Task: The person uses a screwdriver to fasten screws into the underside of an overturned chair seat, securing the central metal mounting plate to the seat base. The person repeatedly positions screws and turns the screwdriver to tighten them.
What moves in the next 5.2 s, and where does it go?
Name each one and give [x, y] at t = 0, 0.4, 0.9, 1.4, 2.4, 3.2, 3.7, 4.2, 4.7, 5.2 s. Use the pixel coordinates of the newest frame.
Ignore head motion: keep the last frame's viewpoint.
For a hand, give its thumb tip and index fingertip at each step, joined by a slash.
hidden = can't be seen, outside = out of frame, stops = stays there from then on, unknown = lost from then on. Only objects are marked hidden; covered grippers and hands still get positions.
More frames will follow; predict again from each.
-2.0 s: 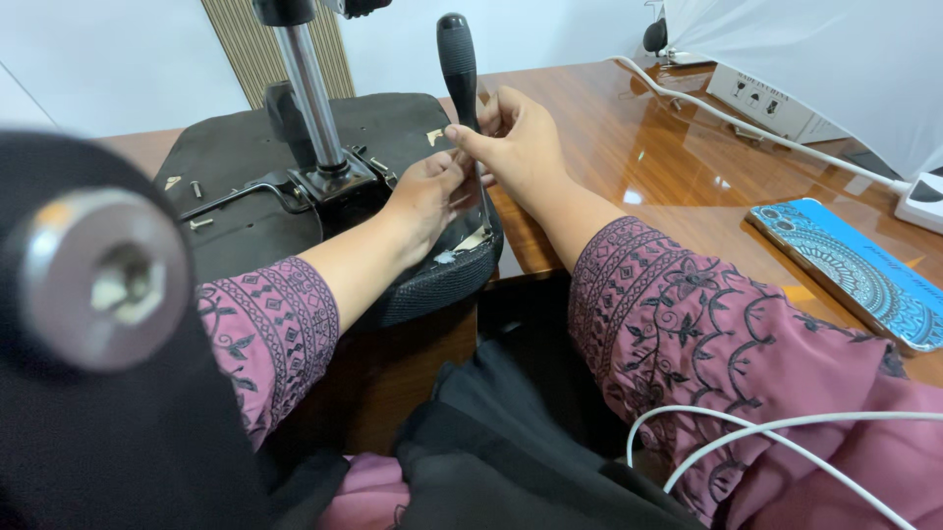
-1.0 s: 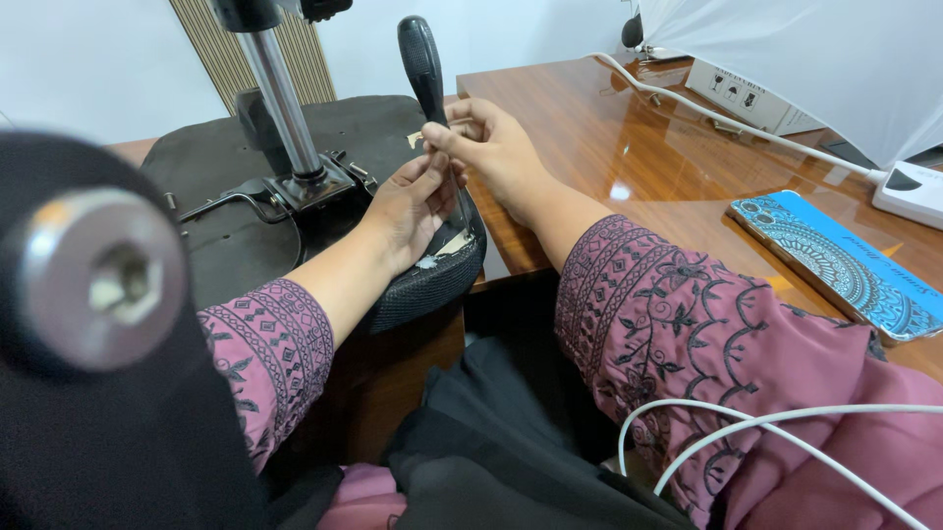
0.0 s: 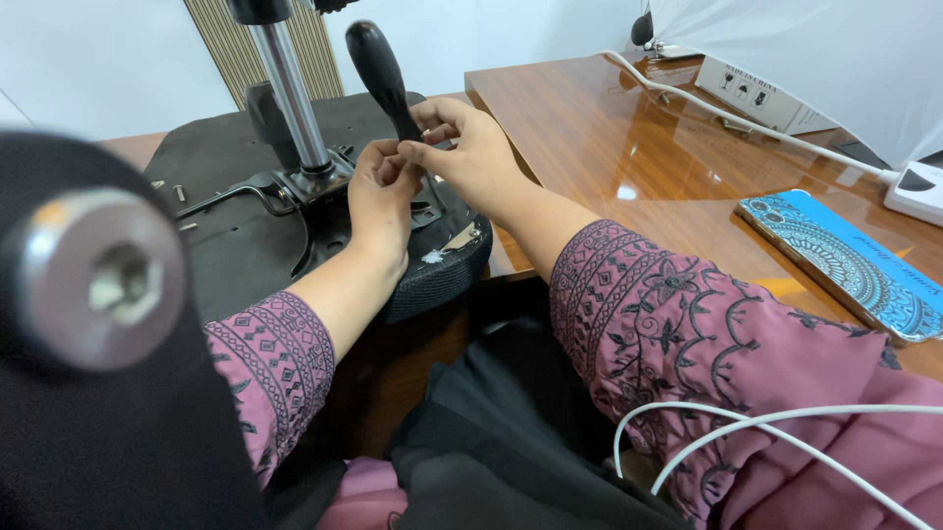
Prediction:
black-handled screwdriver: [404, 121] [427, 173] [461, 153] [450, 165] [443, 186] [441, 174] [427, 172] [431, 171] [439, 149] [469, 92]
black metal mounting plate with chrome column and lever: [323, 181] [323, 181] [323, 181] [328, 179] [333, 181] [340, 179] [341, 174] [346, 178] [359, 178] [351, 180]
left hand: [419, 155]/[413, 150] [412, 173]/[403, 151] [389, 176]/[379, 170] [400, 216]/[396, 200] [334, 208]/[303, 188] [338, 214]/[314, 197] [345, 225]/[332, 211] [351, 230]/[346, 215] [375, 226]/[369, 211] [441, 215]/[430, 181]
right hand: [405, 149]/[407, 116] [414, 180]/[420, 155] [434, 171]/[451, 145] [420, 186]/[429, 160] [437, 199]/[434, 179] [448, 176]/[436, 164] [444, 179]/[417, 166] [442, 173]/[421, 162] [428, 164]/[427, 142] [448, 82]/[463, 90]

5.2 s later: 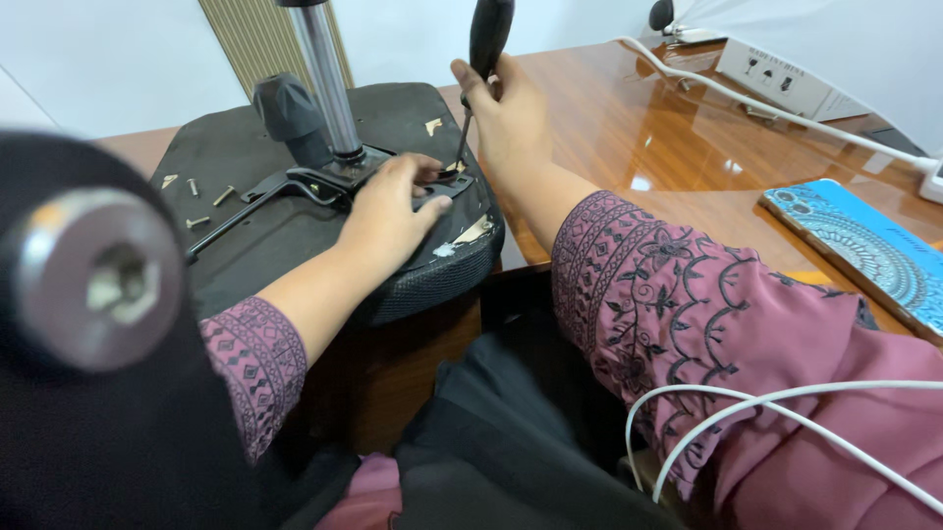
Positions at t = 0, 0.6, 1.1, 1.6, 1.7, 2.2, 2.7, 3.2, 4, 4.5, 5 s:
black-handled screwdriver: [476, 77] [466, 92] [458, 97] [465, 92] [455, 92] [458, 95] [430, 104] [466, 90] [443, 97] [453, 95] [472, 98]
left hand: [446, 203]/[436, 168] [473, 209]/[458, 192] [484, 219]/[467, 194] [483, 214]/[459, 206] [484, 215]/[460, 209] [484, 218]/[465, 205] [484, 216]/[466, 200] [479, 211]/[468, 199] [479, 212]/[470, 193] [478, 215]/[463, 207] [483, 216]/[470, 210]
right hand: [455, 66]/[470, 75] [442, 104]/[466, 106] [444, 113]/[445, 110] [442, 82]/[452, 95] [433, 92]/[451, 86] [433, 108]/[470, 102] [427, 105]/[421, 107] [442, 90]/[467, 84] [430, 107]/[450, 88] [430, 100]/[452, 90] [439, 41]/outside

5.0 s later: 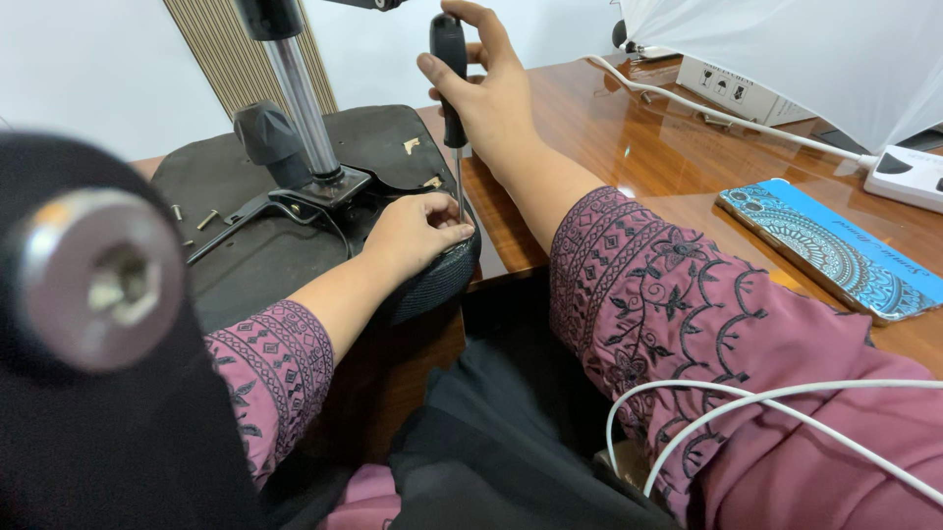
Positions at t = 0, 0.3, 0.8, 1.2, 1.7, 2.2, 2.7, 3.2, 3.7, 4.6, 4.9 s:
black-handled screwdriver: [454, 118] [452, 117] [439, 120] [436, 117] [440, 115] [429, 117] [434, 114] [430, 115] [405, 127] [418, 120] [415, 122]
left hand: [469, 232]/[456, 226] [471, 233]/[457, 225] [472, 231]/[456, 229] [462, 229]/[450, 224] [450, 210]/[450, 211] [457, 216]/[445, 208] [456, 220]/[444, 207] [461, 223]/[448, 208] [462, 225]/[454, 208] [465, 228]/[450, 207] [465, 228]/[450, 200]
right hand: [420, 64]/[447, 2] [422, 54]/[444, 11] [425, 120]/[438, 103] [433, 153]/[433, 128] [432, 145]/[442, 119] [427, 151]/[422, 123] [425, 134]/[424, 120] [436, 110]/[414, 116] [397, 144]/[412, 128] [414, 125]/[428, 108] [411, 131]/[420, 116]

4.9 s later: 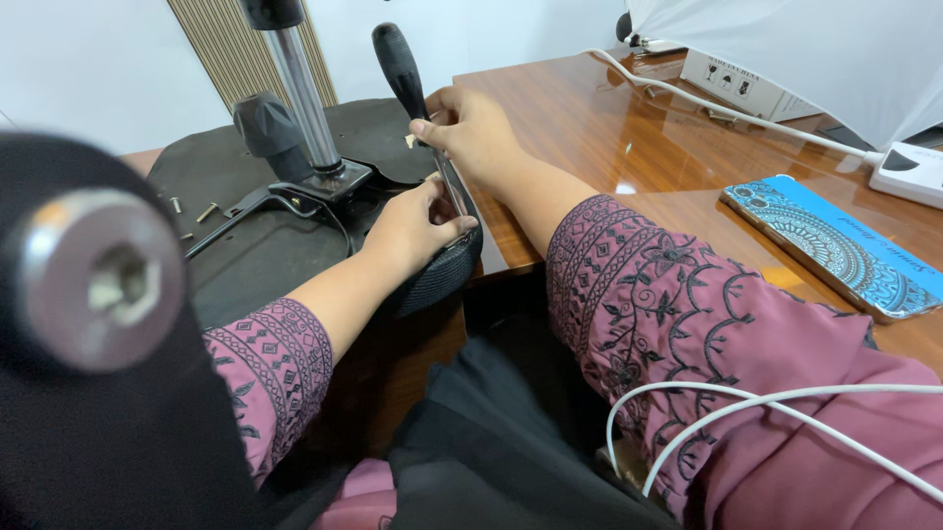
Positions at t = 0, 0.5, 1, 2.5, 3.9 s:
black-handled screwdriver: [420, 118] [384, 112] [408, 111] stops
left hand: [470, 226]/[454, 197] [425, 184]/[426, 171] [428, 190]/[429, 184] [428, 189]/[430, 184] [418, 183]/[421, 162]
right hand: [415, 127]/[424, 112] [432, 178]/[449, 181] [471, 225]/[466, 229] [460, 235]/[462, 232] [421, 153]/[425, 141]

